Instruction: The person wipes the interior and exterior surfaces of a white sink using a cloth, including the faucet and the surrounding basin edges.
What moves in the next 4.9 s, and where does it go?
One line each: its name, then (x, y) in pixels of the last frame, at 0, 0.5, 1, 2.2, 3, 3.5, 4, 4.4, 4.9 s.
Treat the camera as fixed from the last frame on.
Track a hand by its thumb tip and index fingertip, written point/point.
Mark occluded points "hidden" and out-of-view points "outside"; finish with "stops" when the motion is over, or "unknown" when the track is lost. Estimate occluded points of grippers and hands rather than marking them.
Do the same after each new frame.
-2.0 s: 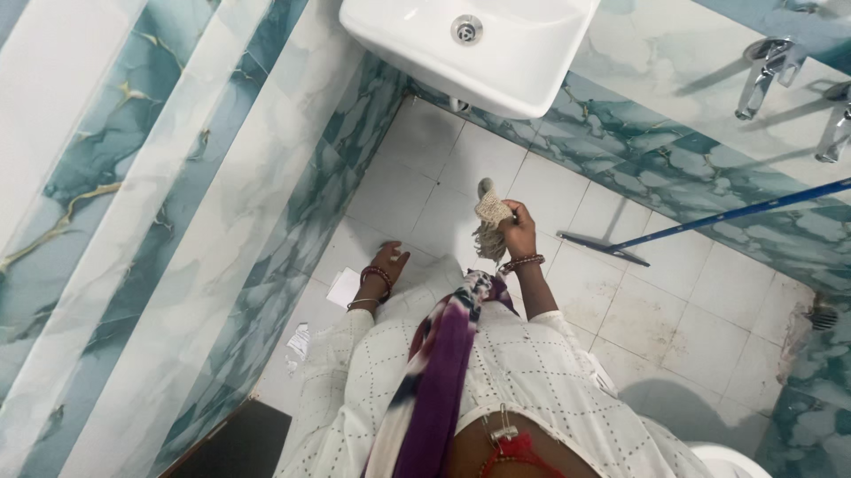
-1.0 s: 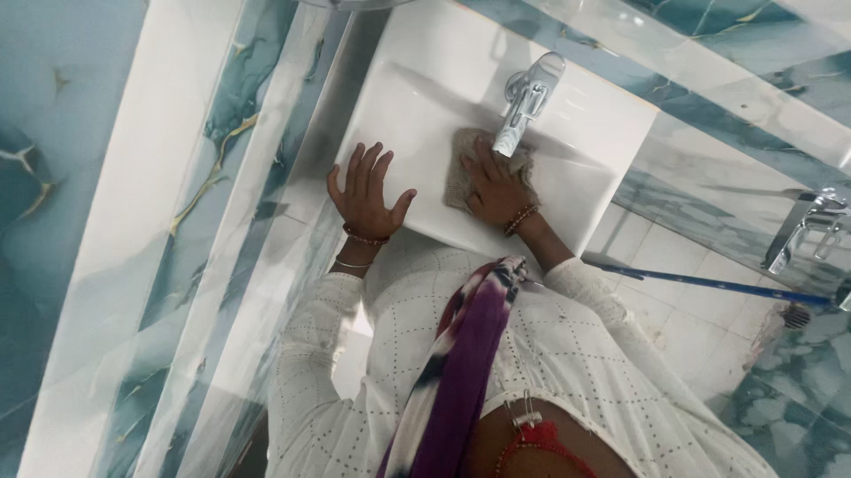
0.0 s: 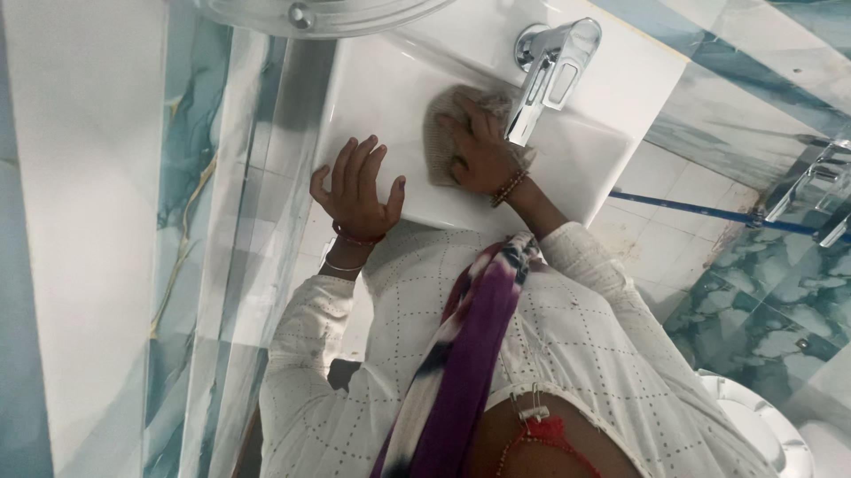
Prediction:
beige frayed cleaning cloth: (476, 135) (535, 151) (555, 233) (401, 159) (509, 182) (500, 211) (619, 197) (611, 180) (631, 137)
left hand: (397, 171)/(379, 147) (398, 173)/(386, 153) (396, 178)/(389, 165) (326, 163)/(305, 101) (375, 173)/(357, 135) (372, 170)/(359, 134) (372, 167)/(362, 140) (372, 173)/(361, 146) (373, 172)/(363, 149)
right hand: (459, 163)/(442, 118) (493, 173)/(490, 132) (525, 240)/(525, 228) (357, 162)/(372, 133) (472, 188)/(486, 167) (475, 210)/(479, 199) (600, 189)/(619, 164) (569, 203)/(575, 189) (604, 162)/(611, 146)

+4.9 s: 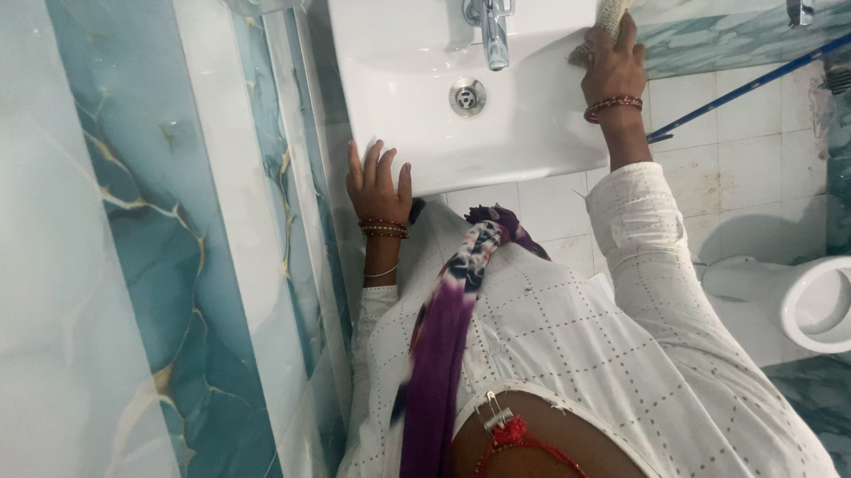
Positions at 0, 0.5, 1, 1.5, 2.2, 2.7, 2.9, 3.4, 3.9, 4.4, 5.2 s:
beige frayed cleaning cloth: (605, 27) (544, 115) (450, 126) (485, 107) (463, 96) (462, 121) (440, 128) (461, 130) (462, 129) (459, 129) (443, 131)
right hand: (597, 62)/(592, 45) (512, 141)/(511, 144) (433, 158)/(429, 155) (461, 142)/(449, 119) (452, 112)/(444, 84) (447, 144)/(433, 122) (452, 142)/(436, 117) (448, 160)/(428, 144) (441, 162)/(429, 151) (445, 159)/(428, 144) (450, 139)/(437, 118)

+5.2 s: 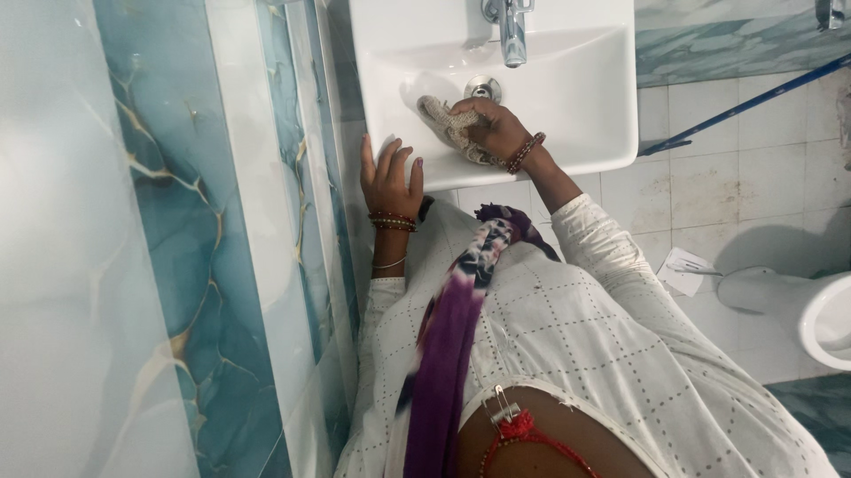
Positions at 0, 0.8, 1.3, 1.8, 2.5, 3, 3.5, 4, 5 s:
beige frayed cleaning cloth: (456, 126) (472, 107) (458, 124) (537, 85) (550, 111) (619, 41) outside outside (633, 35)
left hand: (417, 159)/(408, 152) (418, 160)/(409, 151) (418, 159)/(408, 149) (419, 158)/(409, 147) (415, 164)/(401, 146) (484, 130)/(471, 120) (481, 131)/(466, 131) (493, 123)/(479, 135) (484, 133)/(475, 145)
right hand: (462, 134)/(450, 113) (483, 124)/(482, 112) (440, 157)/(429, 138) (505, 108)/(492, 84) (523, 144)/(511, 119) (604, 88)/(595, 61) (531, 4)/outside (623, 44)/(610, 22) (621, 69)/(622, 43)

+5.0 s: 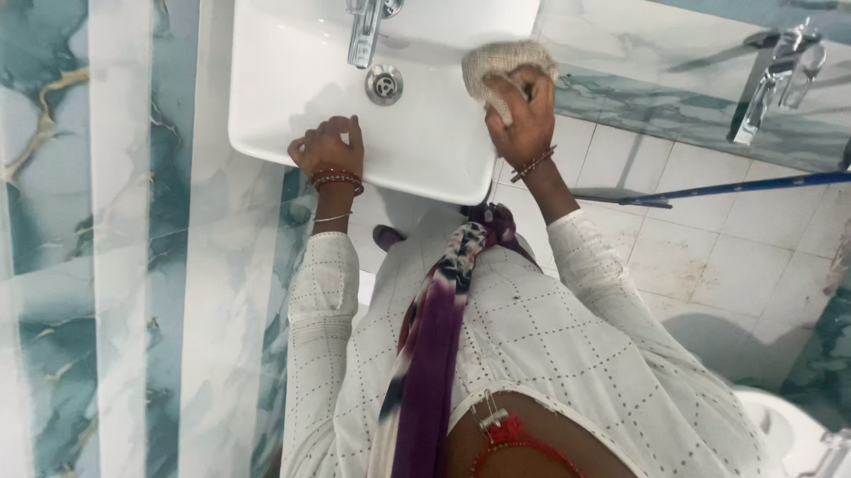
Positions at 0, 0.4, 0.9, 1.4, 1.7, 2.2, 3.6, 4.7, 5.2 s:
beige frayed cleaning cloth: (505, 73) (482, 182) (512, 69) (531, 56) (481, 190) (516, 125) (506, 170) (468, 105) (441, 172)
left hand: (352, 119)/(347, 128) (371, 123)/(366, 133) (366, 125)/(359, 131) (365, 124)/(359, 129) (368, 123)/(362, 129) (368, 123)/(362, 130) (367, 122)/(362, 131) stops
right hand: (492, 104)/(488, 77) (468, 209)/(473, 187) (499, 97)/(511, 70) (524, 70)/(535, 54) (492, 159)/(488, 147) (512, 130)/(522, 110) (505, 172)/(510, 160) (432, 142)/(429, 118) (437, 206)/(425, 181)

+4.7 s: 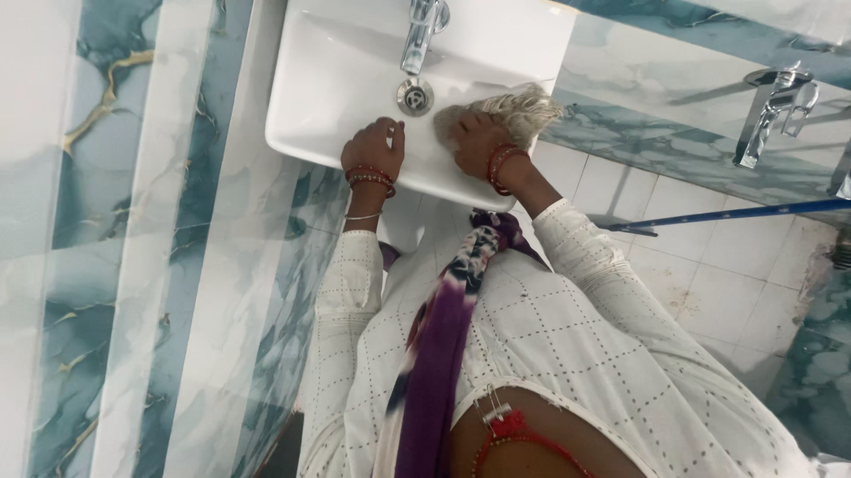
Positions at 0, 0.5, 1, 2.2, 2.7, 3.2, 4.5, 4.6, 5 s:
beige frayed cleaning cloth: (499, 117) (479, 175) (451, 178) (419, 172) (311, 135) (352, 144) (285, 124) (283, 118) (374, 158)
left hand: (399, 124)/(394, 131) (401, 120)/(396, 130) (369, 194)/(361, 179) (353, 232)/(351, 223) (332, 269)/(328, 261) (347, 269)/(341, 261) (328, 280)/(323, 272) (327, 281)/(323, 273) (355, 279)/(351, 270)
right hand: (462, 150)/(459, 127) (472, 208)/(462, 183) (430, 207)/(398, 171) (416, 199)/(377, 176) (307, 149)/(257, 135) (373, 191)/(366, 188) (306, 164)/(275, 156) (315, 166)/(286, 157) (404, 201)/(404, 199)

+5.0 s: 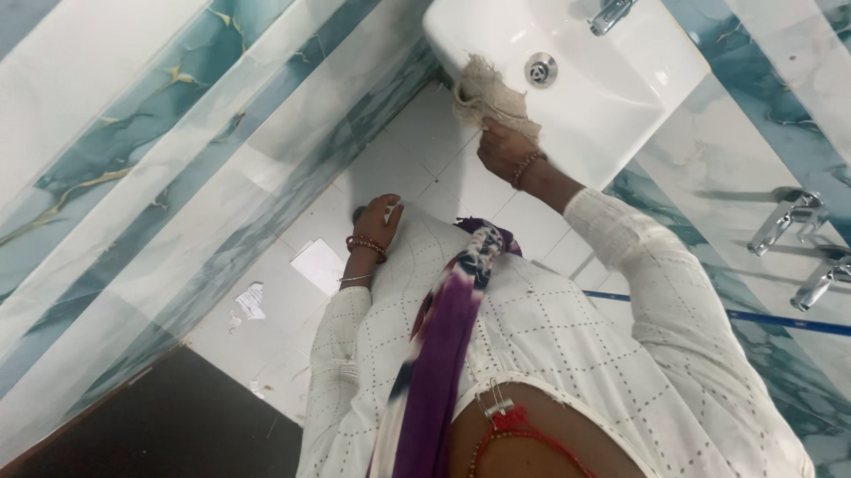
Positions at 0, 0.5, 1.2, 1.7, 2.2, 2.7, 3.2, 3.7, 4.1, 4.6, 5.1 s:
beige frayed cleaning cloth: (492, 101) (560, 149) (553, 133) (560, 133) (564, 139) (574, 142) (562, 135) (575, 144) (581, 150) (577, 139) (595, 152)
left hand: (401, 207)/(396, 198) (443, 220)/(440, 210) (461, 218)/(457, 210) (456, 212)/(453, 204) (456, 208)/(454, 200) (456, 207)/(454, 198) (455, 205)/(453, 197) (470, 190)/(472, 183) (527, 159)/(523, 128) (523, 146)/(533, 113) (524, 149)/(533, 113)
right hand: (495, 154)/(495, 152) (551, 184)/(534, 165) (530, 163)/(514, 134) (528, 161)/(521, 129) (527, 163)/(525, 135) (536, 171)/(543, 130) (520, 158)/(534, 114) (531, 169)/(544, 125) (541, 178)/(553, 136) (535, 169)/(546, 117) (559, 183)/(567, 146)

